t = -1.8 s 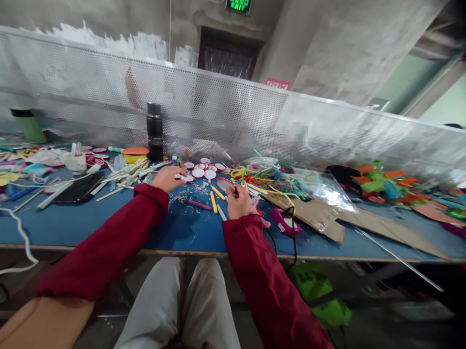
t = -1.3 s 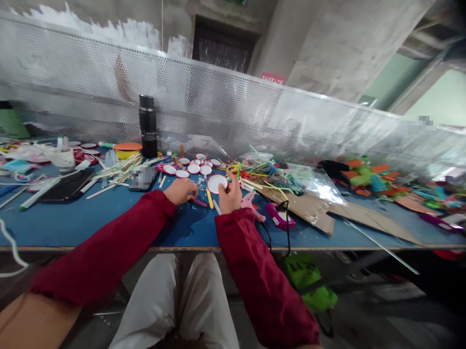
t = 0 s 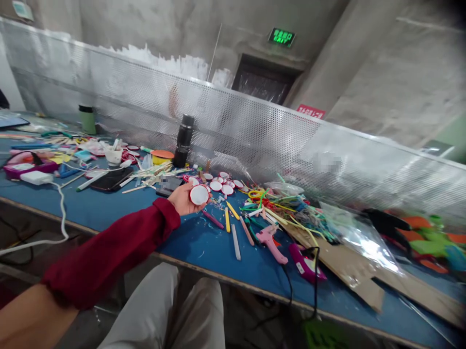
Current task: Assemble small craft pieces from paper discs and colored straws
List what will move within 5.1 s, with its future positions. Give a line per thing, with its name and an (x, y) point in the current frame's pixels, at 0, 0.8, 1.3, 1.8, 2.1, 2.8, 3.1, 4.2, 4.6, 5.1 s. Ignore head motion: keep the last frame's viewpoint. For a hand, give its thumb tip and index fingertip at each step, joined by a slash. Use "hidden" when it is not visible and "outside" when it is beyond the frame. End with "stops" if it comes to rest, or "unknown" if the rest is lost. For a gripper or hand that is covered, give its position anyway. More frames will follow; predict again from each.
large white paper disc with red rim: (199, 195) (195, 193) (190, 190) (184, 184) (181, 181) (191, 181) (193, 184) (198, 192) (201, 194) (202, 196)
grey flat stick: (236, 242) (236, 242) (237, 234) (240, 235) (242, 235) (246, 237) stops
left hand: (196, 181)/(207, 186) (194, 180)/(205, 187) (188, 176)/(200, 182) (178, 173)/(193, 177) (172, 170)/(184, 171) (188, 166)/(200, 176) (190, 168)/(200, 177) (198, 189)/(203, 187) (204, 190)/(206, 188) (205, 191)/(203, 192)

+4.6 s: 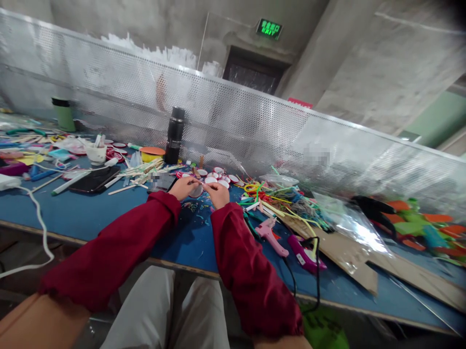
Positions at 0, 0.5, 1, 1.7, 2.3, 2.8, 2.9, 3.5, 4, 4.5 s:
large white paper disc with red rim: (196, 190) (197, 192) (188, 177) (192, 175) (203, 188) (205, 192) (204, 192) (204, 177) stops
left hand: (199, 186)/(201, 184) (200, 187)/(199, 188) (188, 177)/(186, 176) (186, 179)/(189, 173) (193, 190)/(199, 186) (195, 193)/(201, 189) (195, 193)/(201, 188) (203, 182)/(201, 174) (202, 182)/(200, 179) (199, 181)/(199, 181)
right hand: (204, 184)/(204, 185) (201, 184)/(201, 187) (190, 190)/(194, 192) (203, 180)/(204, 183) (208, 179)/(209, 181) (206, 181)/(207, 184) (205, 183)/(205, 185) (206, 181)/(209, 182) (205, 182)/(208, 183) (209, 182)/(211, 181)

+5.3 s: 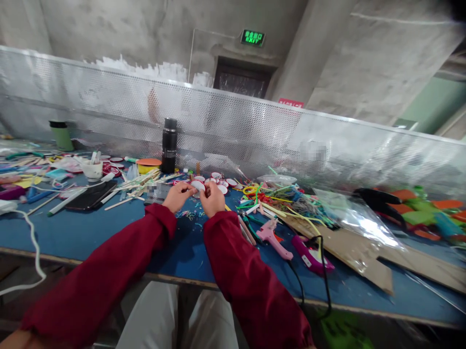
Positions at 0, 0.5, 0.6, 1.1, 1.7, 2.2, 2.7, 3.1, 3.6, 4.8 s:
large white paper disc with red rim: (197, 186) (192, 194) (192, 195) (189, 198) (187, 200) (191, 189) (198, 186) (199, 189) (194, 192) (195, 188)
right hand: (202, 190)/(203, 189) (197, 195)/(196, 194) (197, 196)/(196, 195) (195, 199)/(194, 197) (192, 200)/(192, 199) (195, 192)/(197, 190) (203, 187)/(202, 190) (204, 188)/(203, 191) (199, 191)/(197, 194) (198, 189)/(196, 189)

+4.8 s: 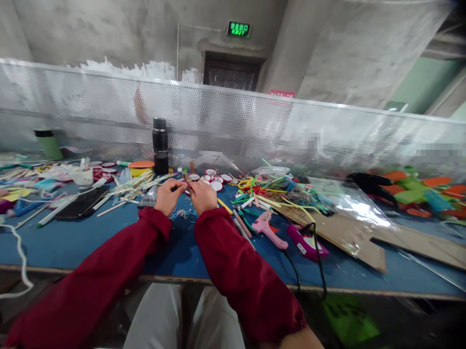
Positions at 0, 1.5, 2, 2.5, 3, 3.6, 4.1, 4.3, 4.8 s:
large white paper disc with red rim: (187, 186) (190, 185) (197, 184) (198, 183) (197, 184) (195, 182) (206, 178) (206, 181) (209, 184)
left hand: (187, 186)/(186, 187) (191, 188)/(188, 192) (195, 193)/(193, 195) (196, 195)/(195, 196) (199, 196)/(194, 198) (193, 194)/(190, 193) (194, 200)/(194, 199) (191, 201)/(192, 200) (179, 201)/(181, 201)
right hand: (191, 187)/(189, 187) (195, 185)/(194, 187) (203, 183)/(202, 187) (204, 182)/(202, 185) (203, 183)/(202, 186) (201, 181)/(202, 185) (209, 177)/(209, 177) (211, 179)/(212, 179) (215, 181)/(215, 176)

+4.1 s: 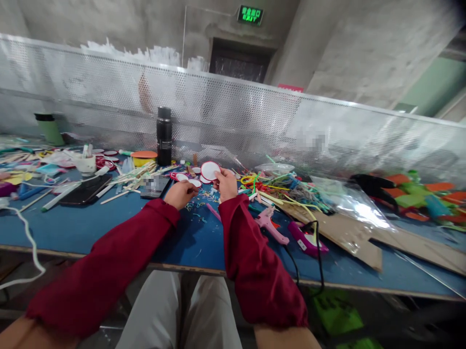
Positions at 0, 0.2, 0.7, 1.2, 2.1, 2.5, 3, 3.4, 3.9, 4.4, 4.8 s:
large white paper disc with red rim: (210, 171) (210, 174) (213, 177) (206, 183) (191, 194) (193, 198) (209, 182) stops
left hand: (198, 193)/(198, 191) (195, 193)/(196, 192) (182, 193)/(184, 192) (177, 200)/(176, 197) (190, 182)/(187, 183) (192, 185)/(188, 189) (183, 195)/(186, 192) (184, 195)/(184, 196) (180, 199)/(181, 198) (183, 196)/(185, 195) (184, 197)/(184, 198)

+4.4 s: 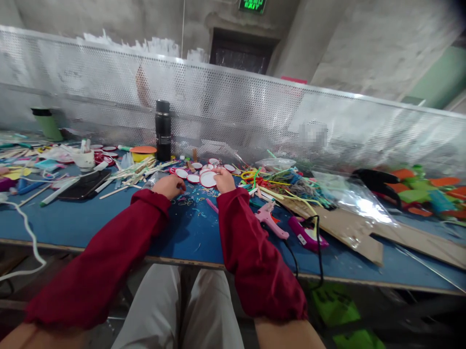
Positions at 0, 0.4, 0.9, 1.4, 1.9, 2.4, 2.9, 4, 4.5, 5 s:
large white paper disc with red rim: (208, 178) (208, 179) (206, 181) (198, 188) (193, 193) stops
left hand: (183, 192)/(185, 190) (184, 192)/(184, 194) (184, 197)/(184, 197) (186, 177)/(185, 179) (190, 180)/(187, 174) (192, 180)/(188, 175) (192, 180)/(189, 173) (189, 180)/(189, 182) stops
right hand: (216, 178)/(212, 170) (215, 178)/(210, 171) (212, 178)/(208, 172) (205, 186)/(197, 178) (196, 188)/(190, 180) (192, 184)/(189, 181) (196, 185)/(193, 180) (197, 185)/(191, 180) (190, 183)/(190, 178) (191, 182)/(190, 179)

